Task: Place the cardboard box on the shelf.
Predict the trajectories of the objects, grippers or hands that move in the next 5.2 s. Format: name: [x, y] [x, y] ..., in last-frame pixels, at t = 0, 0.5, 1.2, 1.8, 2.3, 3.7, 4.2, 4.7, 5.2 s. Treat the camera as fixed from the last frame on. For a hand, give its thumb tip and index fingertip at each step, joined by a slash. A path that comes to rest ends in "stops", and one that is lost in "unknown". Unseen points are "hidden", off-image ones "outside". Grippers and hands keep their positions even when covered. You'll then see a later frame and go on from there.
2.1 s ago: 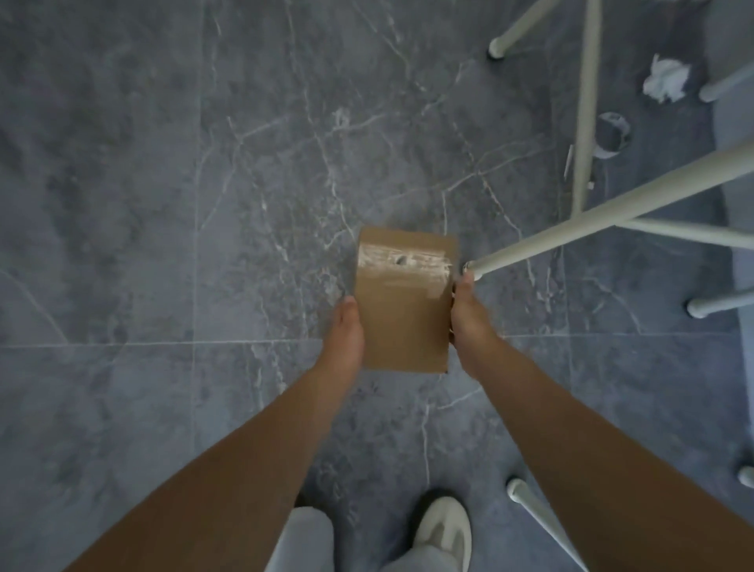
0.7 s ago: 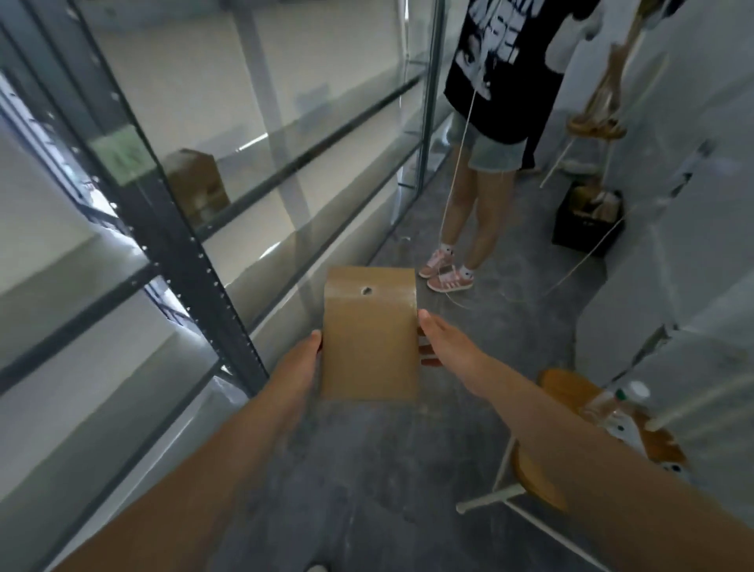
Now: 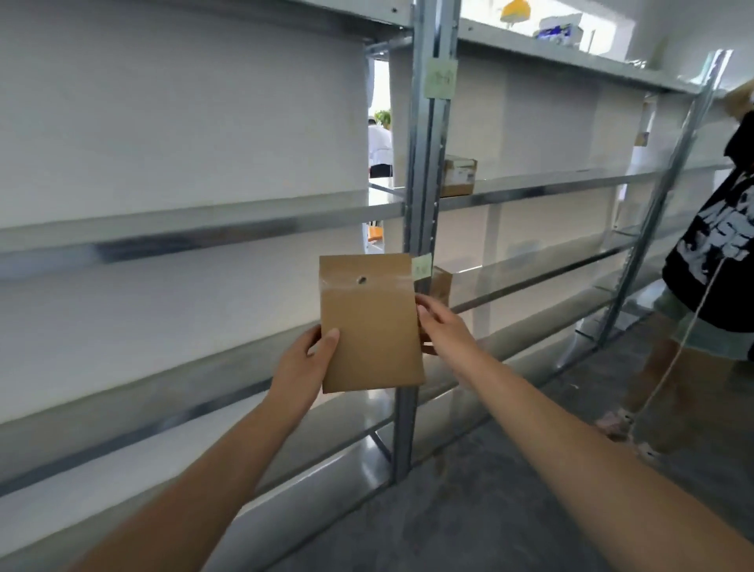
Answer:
brown cardboard box with green note: [370, 322] [75, 359] outside outside outside outside outside outside outside
left hand: [332, 326]/[336, 324] [26, 381]/[40, 381] outside outside outside outside outside outside outside
right hand: [419, 304]/[407, 296] [121, 308]/[149, 345] outside outside outside outside outside outside outside

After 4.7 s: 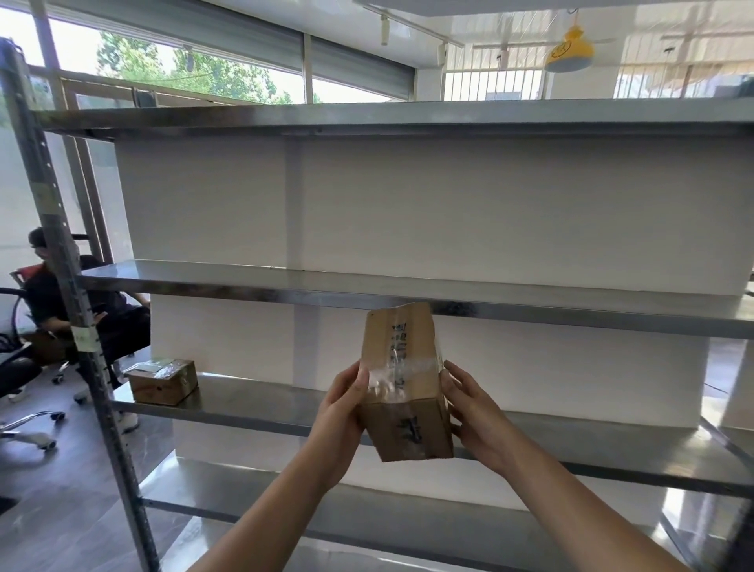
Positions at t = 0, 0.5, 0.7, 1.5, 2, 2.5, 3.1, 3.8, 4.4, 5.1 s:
brown cardboard box with green note: [404, 382] [404, 354] [409, 352] [401, 360] [407, 331] [390, 336] [402, 348] [414, 303] [347, 309] [190, 349]
left hand: [370, 377]/[375, 366] [357, 380]/[349, 358] [353, 371]/[364, 359] [357, 373]/[347, 357] [383, 356]/[363, 315] [347, 337]/[348, 323] [336, 319]/[342, 323] [368, 302]/[373, 291] [306, 315]/[310, 311] [128, 369]/[129, 358]
right hand: [439, 372]/[438, 362] [433, 360]/[461, 341] [433, 365]/[456, 335] [462, 342]/[458, 344] [453, 347]/[471, 337] [460, 329]/[447, 335] [465, 344]/[432, 344] [455, 303]/[437, 290] [384, 303]/[364, 299] [237, 328]/[207, 331]

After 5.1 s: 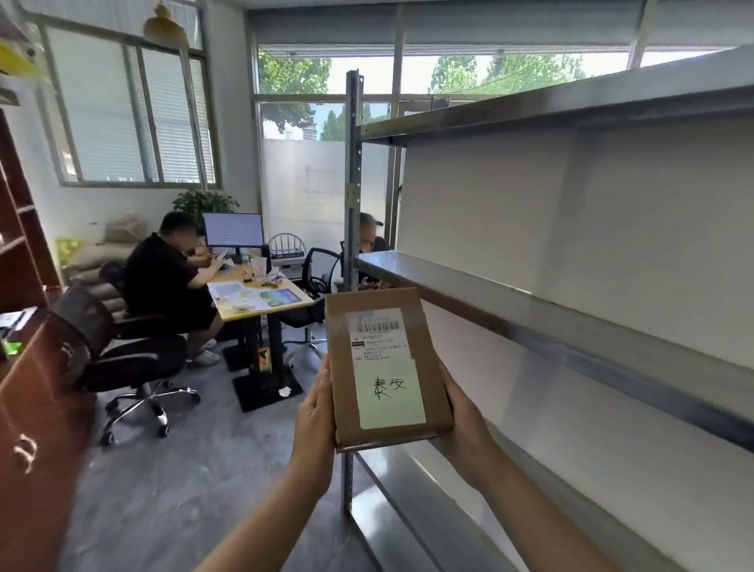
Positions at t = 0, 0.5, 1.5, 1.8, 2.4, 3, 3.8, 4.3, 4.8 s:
brown cardboard box with green note: [386, 369] [285, 334] [193, 314] [208, 306] [222, 300] [201, 280] [227, 281] [259, 267] [279, 268]
left hand: [331, 369]/[340, 355] [235, 339]/[244, 326] [150, 311]/[155, 311] [170, 309]/[172, 303] [188, 304]/[193, 301] [172, 277]/[179, 277] [201, 279]/[210, 278] [236, 265]/[244, 265] [258, 268]/[265, 268]
right hand: [438, 366]/[408, 356] [326, 329]/[305, 328] [229, 309]/[216, 301] [240, 301]/[228, 293] [250, 295]/[239, 287] [228, 277]/[221, 270] [248, 280]/[244, 272] [276, 266]/[273, 259] [294, 265]/[293, 260]

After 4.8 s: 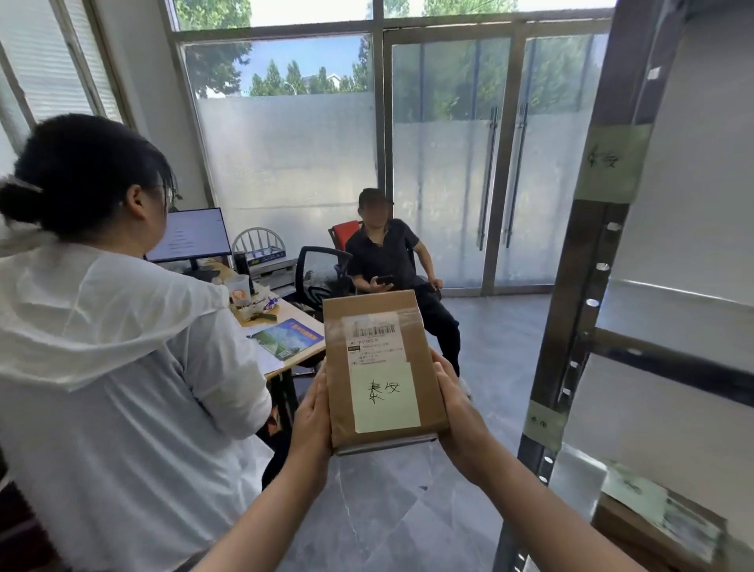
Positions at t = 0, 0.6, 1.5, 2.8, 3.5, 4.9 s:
brown cardboard box with green note: [383, 370] [408, 353] [512, 349] outside outside outside
left hand: [328, 375]/[335, 364] [357, 343]/[369, 332] [450, 314]/[462, 330] [711, 298]/[739, 321] [705, 260]/[734, 265] [702, 287]/[743, 301]
right hand: [433, 364]/[418, 346] [462, 349]/[447, 339] [582, 360]/[578, 348] outside outside outside

